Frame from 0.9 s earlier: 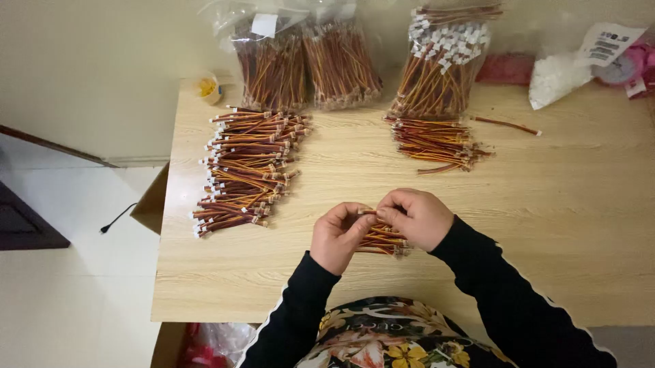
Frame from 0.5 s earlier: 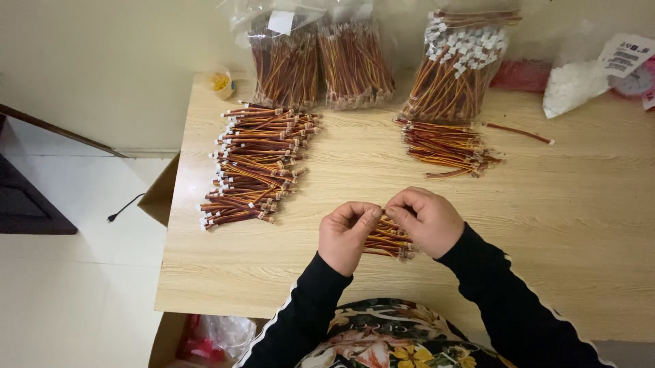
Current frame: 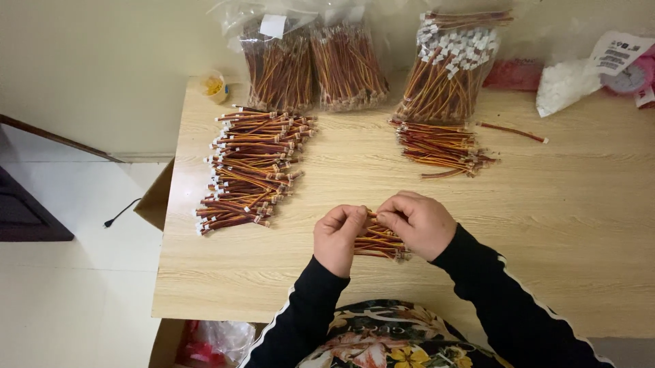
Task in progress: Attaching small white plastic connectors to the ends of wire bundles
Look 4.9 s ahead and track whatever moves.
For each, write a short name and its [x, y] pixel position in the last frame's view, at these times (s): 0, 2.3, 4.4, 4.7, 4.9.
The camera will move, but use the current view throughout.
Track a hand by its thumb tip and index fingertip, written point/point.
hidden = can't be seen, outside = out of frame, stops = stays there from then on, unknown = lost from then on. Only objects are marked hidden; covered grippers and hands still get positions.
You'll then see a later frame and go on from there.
red, brown and yellow wire bundle: [387, 216] hidden hidden [396, 223] [378, 230]
clear bag of white connectors: [575, 79] [567, 86] [553, 96] stops
handful of white connectors: hidden hidden [584, 97] [450, 141] [357, 161]
right hand: [380, 215]/[382, 219] [606, 58]/[606, 56] [573, 81]/[585, 82] [440, 145]/[442, 136] [350, 169]/[349, 166]

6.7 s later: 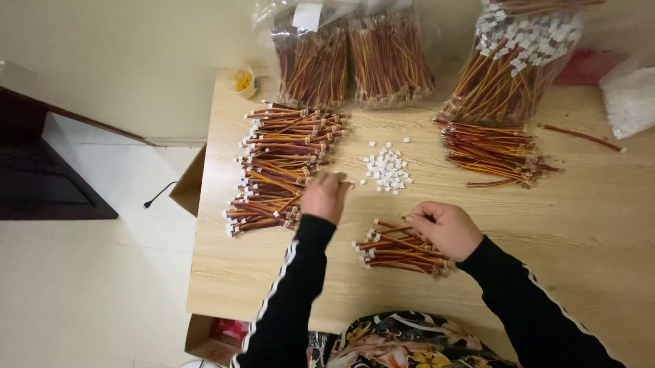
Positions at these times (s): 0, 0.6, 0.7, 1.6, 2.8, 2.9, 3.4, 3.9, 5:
red, brown and yellow wire bundle: [442, 235] [447, 224] [457, 218] [454, 276] stops
small white connector: hidden hidden [362, 169] [395, 246] [404, 258] stops
left hand: [350, 188]/[347, 180] [349, 175]/[345, 168] [365, 177]/[358, 170] [390, 251]/[391, 238] [399, 265]/[401, 252] stops
right hand: [412, 221]/[412, 227] [421, 209]/[422, 217] [426, 205]/[428, 216] [421, 266]/[423, 273] [428, 280]/[434, 287] [427, 280]/[435, 287] [424, 278]/[432, 280] stops

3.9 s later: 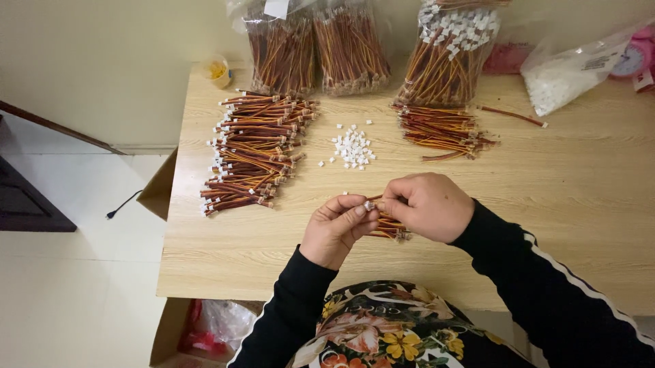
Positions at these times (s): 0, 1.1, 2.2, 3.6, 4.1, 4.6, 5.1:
red, brown and yellow wire bundle: [409, 210] [408, 208] [412, 200] [385, 230] [407, 252] [413, 236] [402, 223]
small white connector: [368, 205] [366, 203] [369, 194] [351, 216] [371, 234] [375, 224] [367, 211]
left hand: [363, 210]/[364, 200] [360, 206]/[363, 196] [362, 198]/[363, 189] [344, 219]/[347, 210] [362, 237]/[366, 226] [367, 227]/[371, 218] [361, 214]/[363, 206]
right hand: [383, 206]/[392, 211] [380, 205]/[389, 209] [384, 197]/[387, 204] [360, 227]/[363, 233] [383, 250]/[383, 257] [390, 233]/[393, 240] [376, 219]/[383, 221]

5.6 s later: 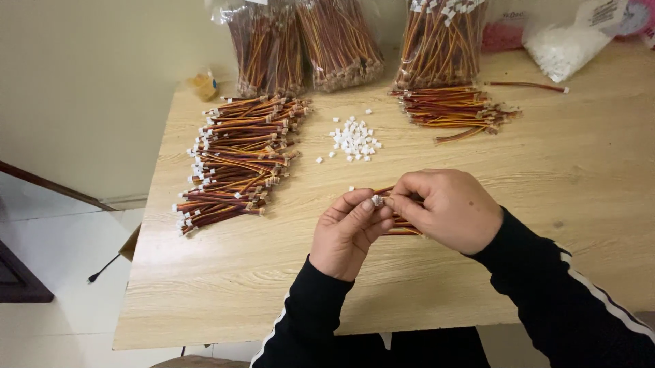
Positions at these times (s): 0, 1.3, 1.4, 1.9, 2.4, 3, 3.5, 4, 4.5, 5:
red, brown and yellow wire bundle: [425, 205] [439, 216] [441, 216] [440, 216] [436, 214] [432, 210] [435, 206] [432, 203] [421, 202] [396, 200]
small white connector: [377, 200] [387, 207] [385, 207] [388, 209] [382, 210] [378, 207] [375, 203] [371, 201] [364, 199] [350, 193]
left hand: [369, 204]/[371, 194] [383, 210]/[384, 200] [382, 210]/[383, 200] [387, 214]/[388, 202] [381, 213]/[383, 202] [381, 210]/[383, 200] [374, 206]/[377, 196] [367, 206]/[371, 198] [359, 200]/[365, 194] [343, 197]/[348, 192]
right hand: [394, 201]/[399, 207] [404, 209]/[404, 210] [402, 208]/[404, 211] [403, 212]/[404, 216] [399, 210]/[400, 218] [393, 202]/[395, 207] [388, 198]/[390, 204] [386, 196]/[386, 204] [379, 195]/[382, 201] [407, 168]/[408, 171]

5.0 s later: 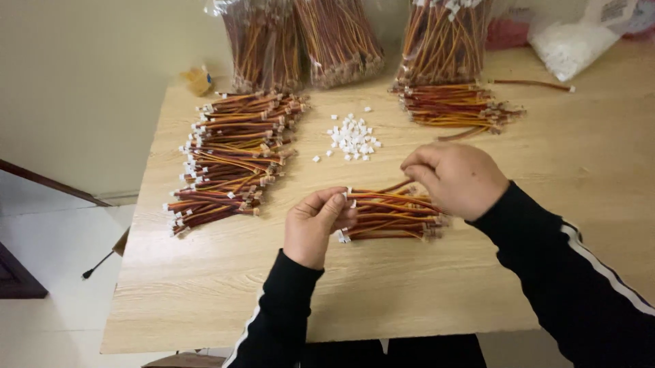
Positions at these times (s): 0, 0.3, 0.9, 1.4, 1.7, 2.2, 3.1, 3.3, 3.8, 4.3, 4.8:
red, brown and yellow wire bundle: hidden hidden hidden hidden hidden [497, 106] [416, 202] [417, 205] [422, 200] [443, 209] [436, 214]
left hand: [340, 198]/[345, 192] [343, 212]/[338, 202] [358, 209]/[359, 198] [366, 211]/[369, 200] [367, 213]/[368, 202] [364, 222]/[367, 211] [396, 215]/[401, 206] [401, 218]/[405, 215] [361, 219]/[366, 221] [381, 220]/[384, 217] [374, 218]/[376, 220]
right hand: [407, 168]/[408, 171] [446, 143]/[441, 140] [479, 129]/[481, 118] [480, 133]/[488, 130] [478, 141]/[480, 129] [512, 112]/[515, 94] [418, 215]/[413, 191] [412, 212]/[412, 212] [478, 177]/[474, 185] [393, 220]/[396, 216] [393, 214]/[395, 217]

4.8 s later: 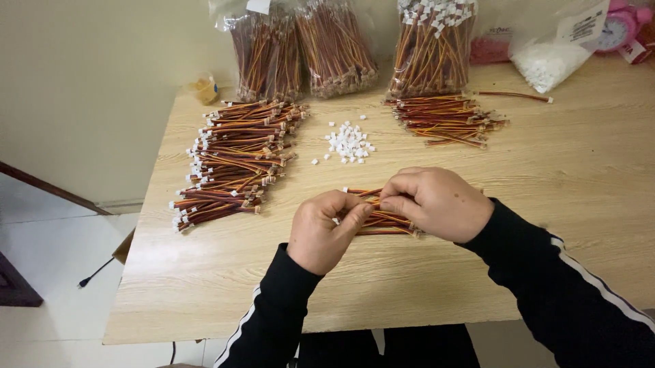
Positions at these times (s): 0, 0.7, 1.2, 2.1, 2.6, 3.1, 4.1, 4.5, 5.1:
red, brown and yellow wire bundle: [422, 201] [416, 202] [413, 207] [421, 179] [434, 185] [418, 208] [425, 214] stops
small white connector: [314, 160] [314, 160] [314, 160] [325, 165] [332, 168] [362, 200] [369, 212] [374, 210] [374, 210]
left hand: [366, 206]/[368, 208] [365, 202]/[368, 203] [364, 207]/[367, 210] [312, 168]/[311, 169] [331, 161]/[333, 158] [352, 198]/[359, 191] [358, 208]/[367, 202] [371, 214]/[375, 212] [371, 214]/[376, 216]
right hand: [384, 202]/[386, 206] [388, 200]/[394, 207] [377, 208]/[379, 216] [389, 170]/[388, 178] [394, 178]/[395, 186] [386, 209]/[387, 215] [392, 210]/[394, 222] [393, 209]/[394, 217] [394, 207]/[392, 214]

